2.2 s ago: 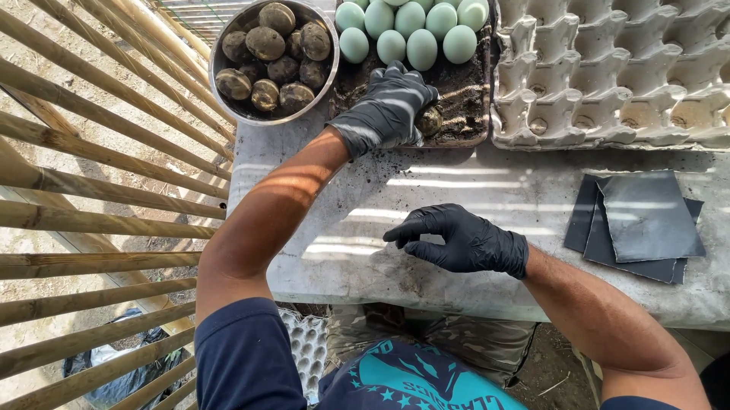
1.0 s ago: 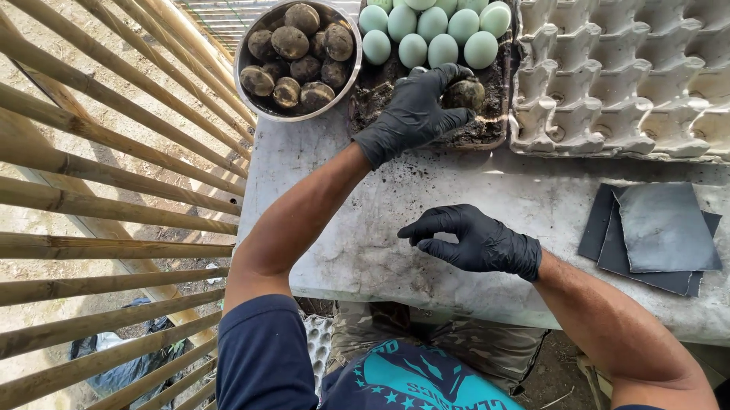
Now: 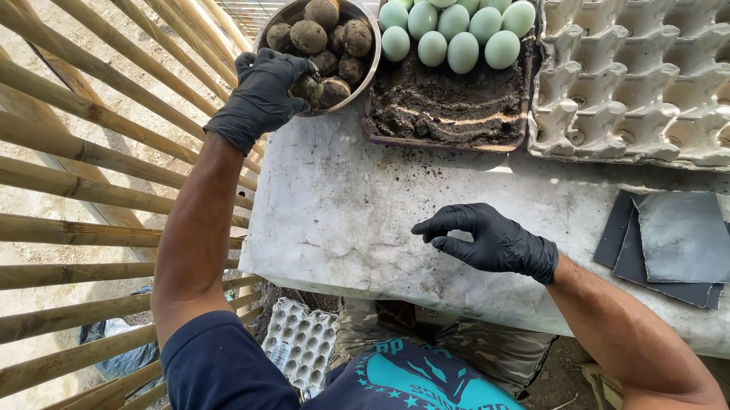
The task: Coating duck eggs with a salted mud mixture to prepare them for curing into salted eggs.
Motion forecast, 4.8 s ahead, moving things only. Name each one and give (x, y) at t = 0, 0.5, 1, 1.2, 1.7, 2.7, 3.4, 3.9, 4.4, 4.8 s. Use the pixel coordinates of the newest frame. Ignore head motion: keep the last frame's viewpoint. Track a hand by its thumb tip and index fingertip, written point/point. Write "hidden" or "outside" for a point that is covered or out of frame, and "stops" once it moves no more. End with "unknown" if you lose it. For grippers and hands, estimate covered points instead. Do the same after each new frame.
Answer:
pale green duck egg: hidden hidden hidden hidden hidden hidden outside outside outside (436, 98)
left hand: (296, 107)/(314, 71) (286, 101)/(320, 79) (293, 108)/(332, 100) (284, 100)/(329, 85) (327, 80)/(313, 67) (403, 125)/(409, 120) (418, 120)/(415, 108) unknown

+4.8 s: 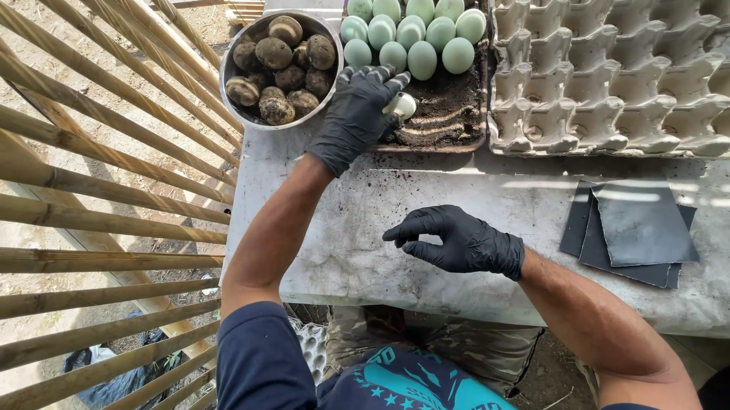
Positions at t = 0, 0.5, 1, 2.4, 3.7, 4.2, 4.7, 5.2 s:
pale green duck egg: (400, 106) (408, 106) hidden (392, 119) hidden (441, 120) (439, 128) (444, 132)
left hand: (391, 98)/(405, 75) (402, 99)/(411, 97) (435, 83)/(458, 84) (399, 156)/(397, 114) (425, 128)/(444, 103) (426, 134)/(449, 97) (436, 134)/(454, 116) (452, 125)/(457, 104)

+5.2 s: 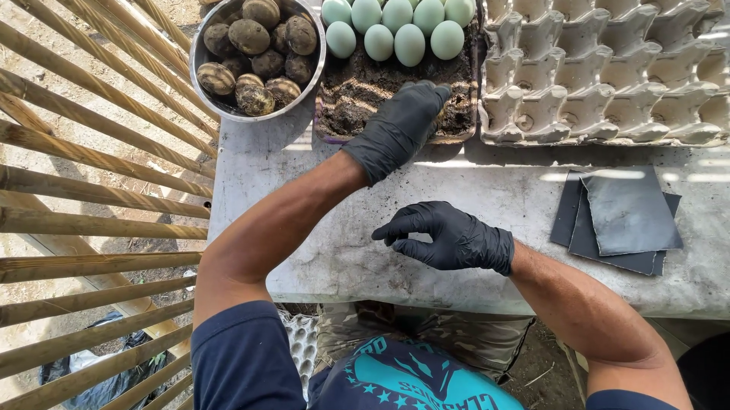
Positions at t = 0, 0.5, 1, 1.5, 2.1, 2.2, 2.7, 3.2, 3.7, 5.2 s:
pale green duck egg: (433, 122) (447, 85) (424, 98) (400, 111) (372, 105) (369, 103) (355, 93) (397, 105) (420, 110) hidden
left hand: (442, 114)/(447, 92) (470, 91)/(447, 72) (465, 118)/(471, 84) (411, 128)/(416, 85) (386, 141)/(388, 75) (401, 148)/(415, 100) (364, 138)/(346, 76) (387, 105)/(415, 75) (408, 117)/(434, 81) (457, 119)/(439, 97)

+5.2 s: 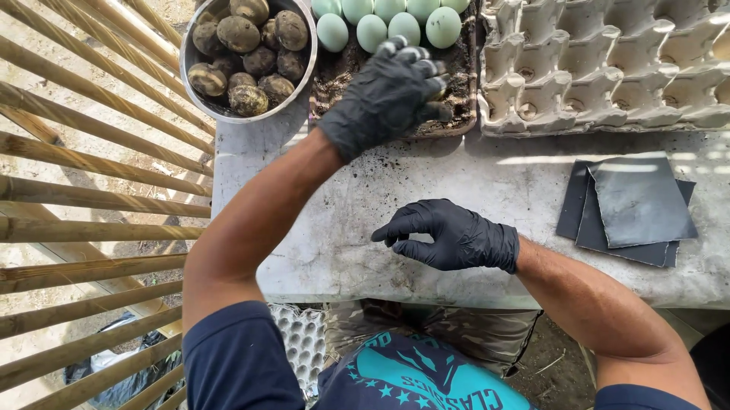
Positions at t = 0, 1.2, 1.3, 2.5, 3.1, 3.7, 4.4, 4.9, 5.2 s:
pale green duck egg: hidden (374, 101) (381, 99) (437, 85) hidden hidden hidden hidden (346, 94)
left hand: (454, 110)/(435, 87) (387, 149)/(358, 102) (399, 148)/(377, 99) (437, 120)/(423, 51) (457, 144)/(473, 76) (435, 163)/(434, 100) (416, 140)/(400, 86) (396, 137)/(383, 91) (364, 130)/(344, 65)

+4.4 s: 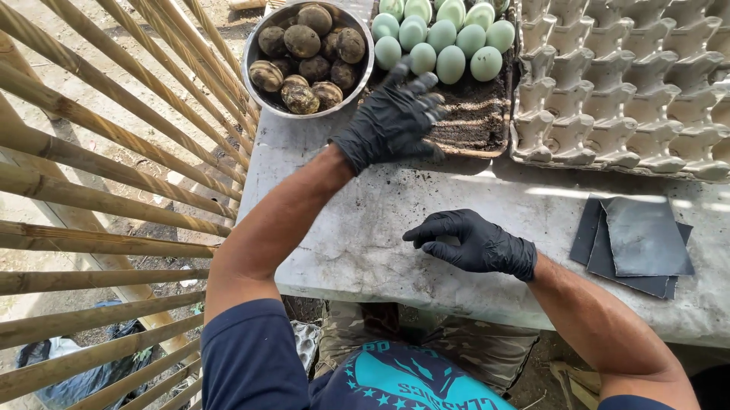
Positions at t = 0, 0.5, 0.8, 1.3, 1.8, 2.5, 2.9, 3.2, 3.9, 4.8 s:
pale green duck egg: hidden hidden (396, 108) (417, 115) (436, 121) (444, 124) (452, 131) (446, 133) (414, 98) (464, 108)
left hand: (450, 158)/(439, 109) (437, 152)/(423, 111) (408, 141)/(398, 82) (443, 152)/(436, 87) (455, 148)/(449, 80) (454, 143)/(443, 114) (449, 146)/(452, 117) (443, 149)/(452, 110) (389, 88)/(396, 84) (460, 109)/(461, 94)

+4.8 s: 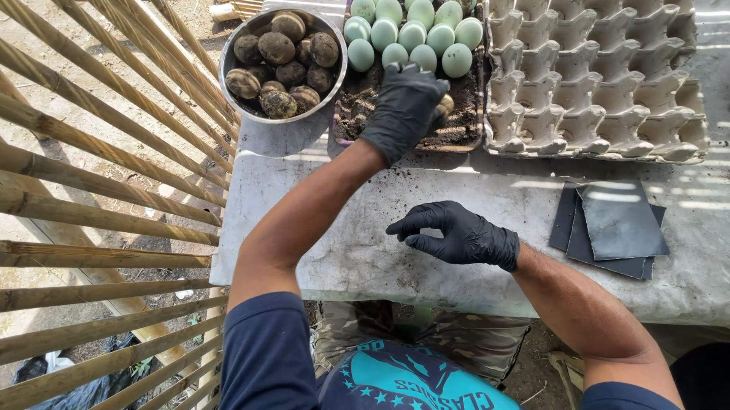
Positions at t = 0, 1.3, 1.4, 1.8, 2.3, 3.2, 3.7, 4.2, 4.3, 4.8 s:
pale green duck egg: (441, 105) (406, 101) (405, 101) (402, 101) (397, 101) hidden hidden hidden hidden (433, 102)
left hand: (437, 106)/(437, 92) (392, 73)/(413, 71) (418, 96)/(438, 93) (349, 90)/(351, 108) (387, 88)/(390, 92) (419, 118)/(409, 111) (415, 112)/(412, 112) (431, 115)/(430, 109) (436, 116)/(434, 106) (441, 112)/(430, 91)

